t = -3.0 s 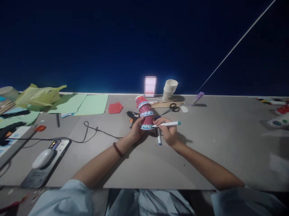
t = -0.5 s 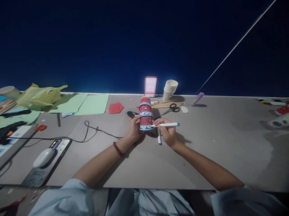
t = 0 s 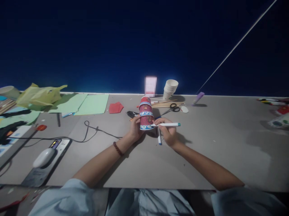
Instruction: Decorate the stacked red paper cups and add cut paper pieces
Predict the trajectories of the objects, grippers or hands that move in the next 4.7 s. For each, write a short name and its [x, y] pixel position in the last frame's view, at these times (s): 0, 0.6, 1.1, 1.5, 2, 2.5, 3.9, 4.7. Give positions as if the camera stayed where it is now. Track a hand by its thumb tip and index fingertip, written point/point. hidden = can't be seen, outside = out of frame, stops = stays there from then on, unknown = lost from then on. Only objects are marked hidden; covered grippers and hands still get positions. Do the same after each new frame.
stacked red paper cups with blue patterned rims: [146, 113] [146, 113] [146, 113] [146, 113] [146, 113] [146, 113] [148, 115] [150, 119]
white marker with teal end: [167, 125] [167, 125] [168, 125] [167, 124] [167, 125] [166, 125] [165, 119] [171, 117]
left hand: [141, 115]/[149, 117] [142, 115]/[149, 117] [142, 115]/[149, 116] [142, 115]/[150, 116] [142, 115]/[150, 117] [142, 115]/[150, 117] [152, 123]/[151, 116] [154, 125]/[150, 115]
right hand: [159, 124]/[156, 126] [158, 124]/[156, 125] [159, 125]/[157, 127] [159, 124]/[156, 126] [159, 124]/[156, 125] [158, 125]/[155, 127] [154, 121]/[160, 112] [166, 115]/[164, 110]

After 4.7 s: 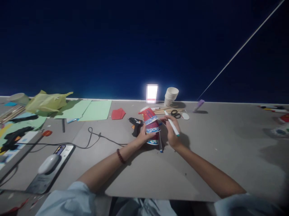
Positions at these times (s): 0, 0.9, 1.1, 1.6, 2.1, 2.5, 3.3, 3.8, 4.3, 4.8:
stacked red paper cups with blue patterned rims: [151, 125] [152, 129] [152, 129] [152, 130] [153, 137] [149, 127] [150, 119] [152, 121] stops
white marker with teal end: [173, 125] [173, 123] [174, 122] [173, 123] [175, 120] [172, 117] [172, 128] [167, 129] stops
left hand: [155, 132]/[152, 122] [149, 123]/[155, 125] [150, 124]/[154, 124] [149, 124]/[155, 125] [150, 128]/[158, 131] [151, 127]/[160, 135] [143, 119]/[153, 126] [145, 119]/[156, 124] stops
right hand: [167, 122]/[165, 117] [163, 121]/[163, 121] [165, 120]/[164, 119] [164, 121]/[164, 120] [166, 117]/[165, 112] [166, 116]/[164, 113] [166, 124]/[161, 118] [159, 127]/[159, 126] [159, 128]/[159, 127] [158, 129]/[158, 129]

